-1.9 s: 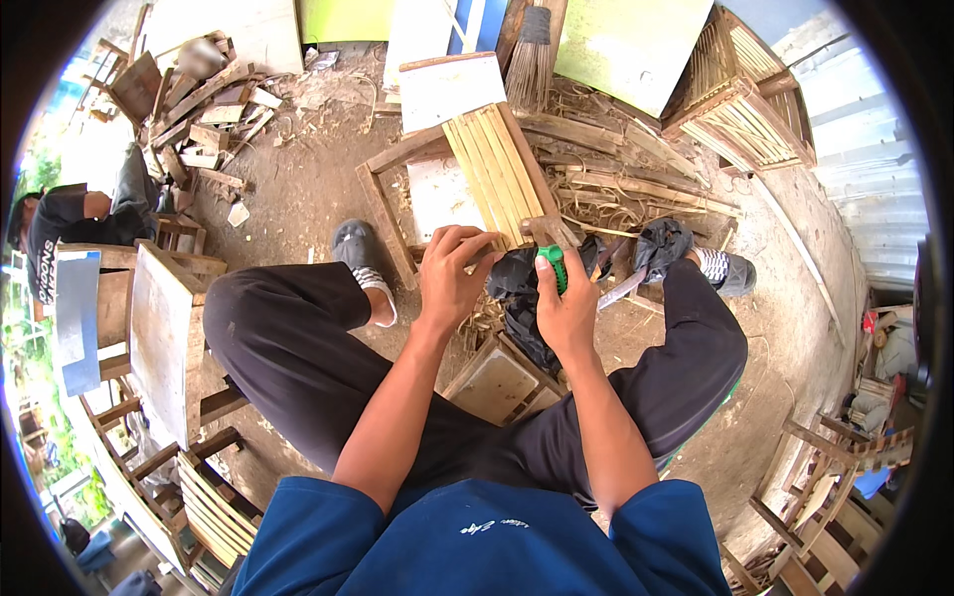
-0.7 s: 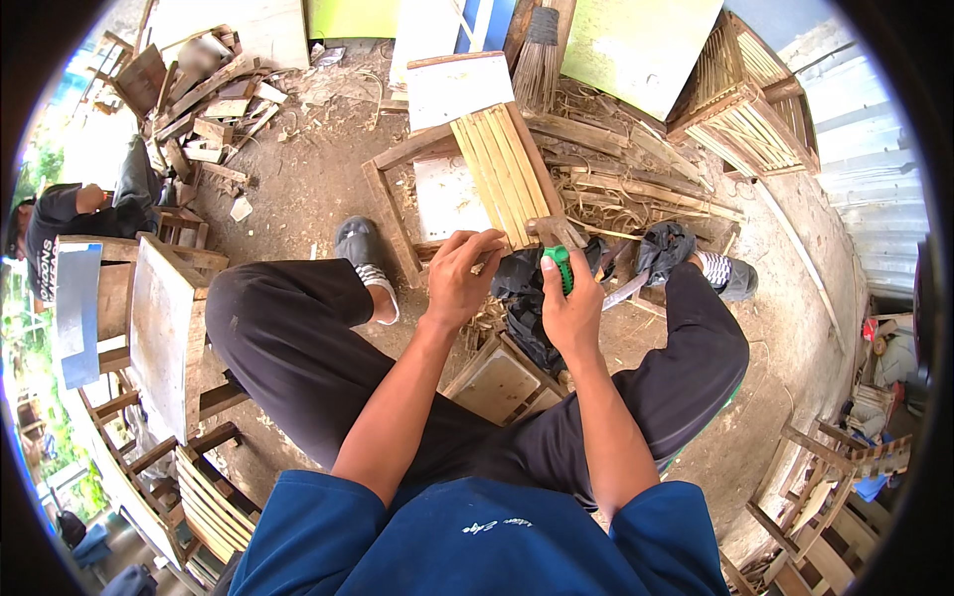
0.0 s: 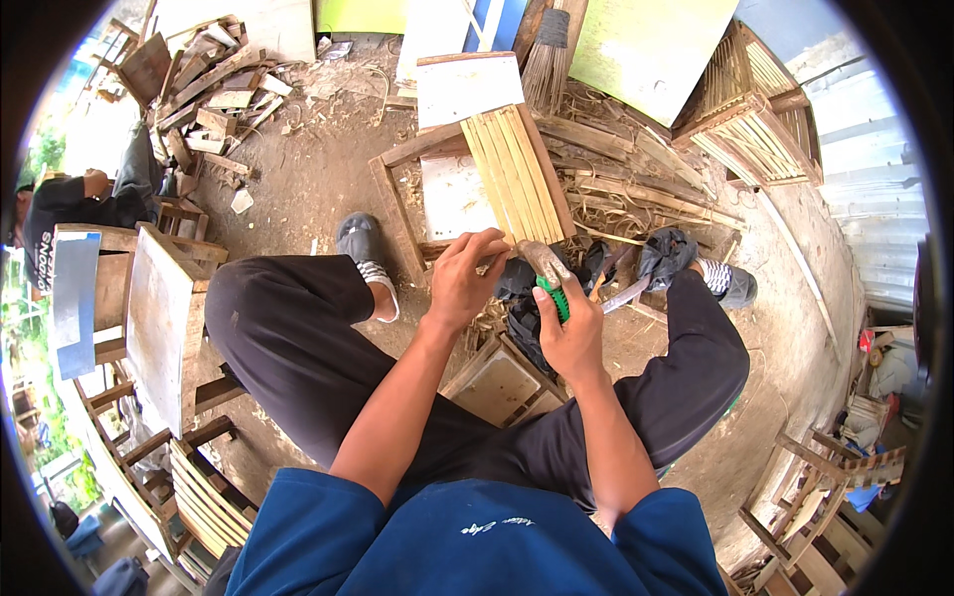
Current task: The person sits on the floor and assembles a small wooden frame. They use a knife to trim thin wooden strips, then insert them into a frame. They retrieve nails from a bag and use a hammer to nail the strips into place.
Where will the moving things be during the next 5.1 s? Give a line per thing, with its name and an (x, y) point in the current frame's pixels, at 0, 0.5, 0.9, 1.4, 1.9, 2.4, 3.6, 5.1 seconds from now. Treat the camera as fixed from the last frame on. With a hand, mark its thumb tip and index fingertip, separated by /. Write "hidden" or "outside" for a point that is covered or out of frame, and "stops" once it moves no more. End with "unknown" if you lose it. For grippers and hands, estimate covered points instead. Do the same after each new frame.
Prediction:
hammer with green handle: (552, 285) (549, 283) (558, 278) (591, 263) (616, 265) (595, 260) (558, 225) (547, 220)
wooden frame with bamboo slats: (474, 188) (474, 190) (474, 192) (473, 191) (477, 160) stops
left hand: (504, 256)/(500, 230) (503, 257)/(499, 234) (505, 260)/(503, 242) (503, 264)/(505, 246) (493, 225)/(500, 205) (495, 213)/(500, 194) (498, 215)/(511, 203) (498, 216)/(507, 185)
right hand: (542, 288)/(549, 269) (538, 293)/(547, 264) (549, 282)/(557, 260) (580, 267)/(580, 266) (604, 272)/(601, 261) (585, 263)/(581, 272) (546, 229)/(548, 237) (536, 222)/(543, 212)

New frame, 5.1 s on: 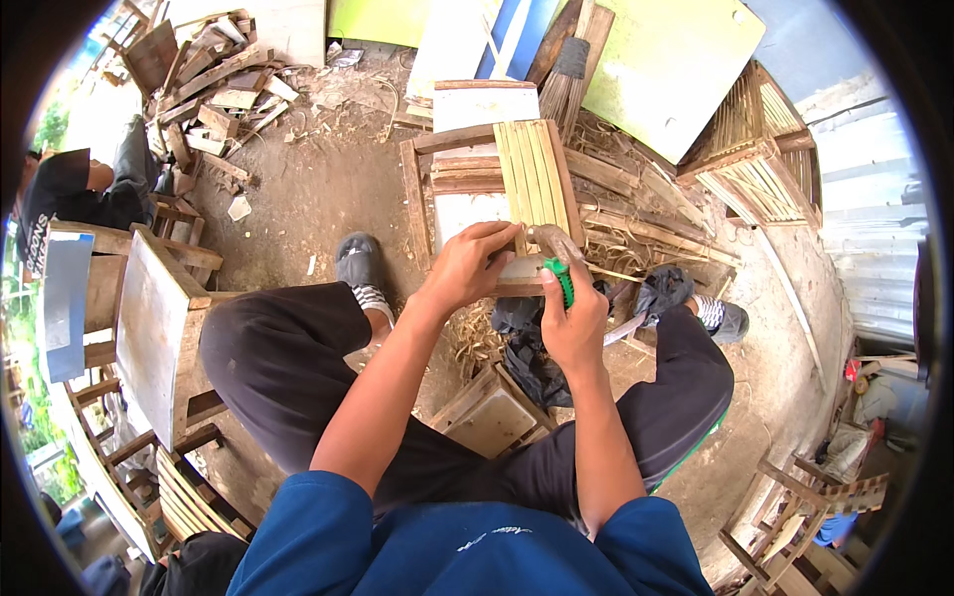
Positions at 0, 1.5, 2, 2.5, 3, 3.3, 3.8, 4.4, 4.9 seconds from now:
hammer with green handle: (559, 268) (567, 274) (542, 270) (614, 277) (687, 330) (709, 341) (713, 340) (674, 327) (713, 344)
wooden frame with bamboo slats: (493, 197) (491, 195) (493, 193) (493, 193) (487, 182) (497, 192) (423, 119) (593, 228) (646, 275)
left hand: (507, 256)/(519, 224) (501, 255)/(515, 216) (479, 247)/(500, 185) (501, 209)/(499, 189) (508, 197)/(492, 196) (513, 205)/(490, 206) (384, 139)/(419, 145) (536, 219)/(550, 247) (532, 194)/(631, 231)
right hand: (548, 271)/(555, 259) (549, 285)/(565, 254) (538, 280)/(550, 246) (604, 282)/(606, 267) (699, 323)/(683, 312) (723, 336)/(706, 322) (728, 330)/(704, 327) (687, 313)/(659, 302) (694, 325)/(702, 311)

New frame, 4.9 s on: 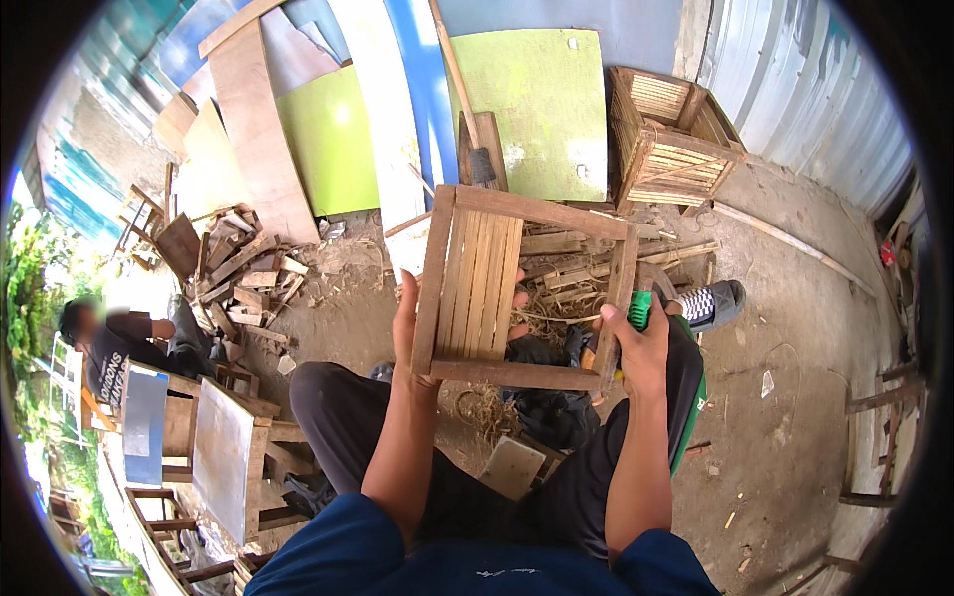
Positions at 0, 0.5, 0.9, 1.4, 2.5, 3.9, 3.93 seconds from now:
hammer with green handle: (638, 313) (653, 309) (683, 314) (673, 315) (664, 329) (698, 337) (698, 339)
wooden frame with bamboo slats: (525, 289) (543, 291) (585, 279) (576, 286) (562, 318) (442, 291) (441, 292)
left hand: (406, 273)/(497, 266) (488, 321)/(490, 294) (506, 309)/(500, 267) (520, 303)/(515, 292) (480, 309)/(529, 313) (407, 304)/(367, 313) (409, 301)/(364, 310)
right hand: (604, 306)/(615, 293) (625, 299)/(640, 293) (658, 294)/(670, 288) (647, 300)/(662, 292) (639, 314)/(660, 296) (718, 323)/(698, 327) (719, 323)/(699, 328)

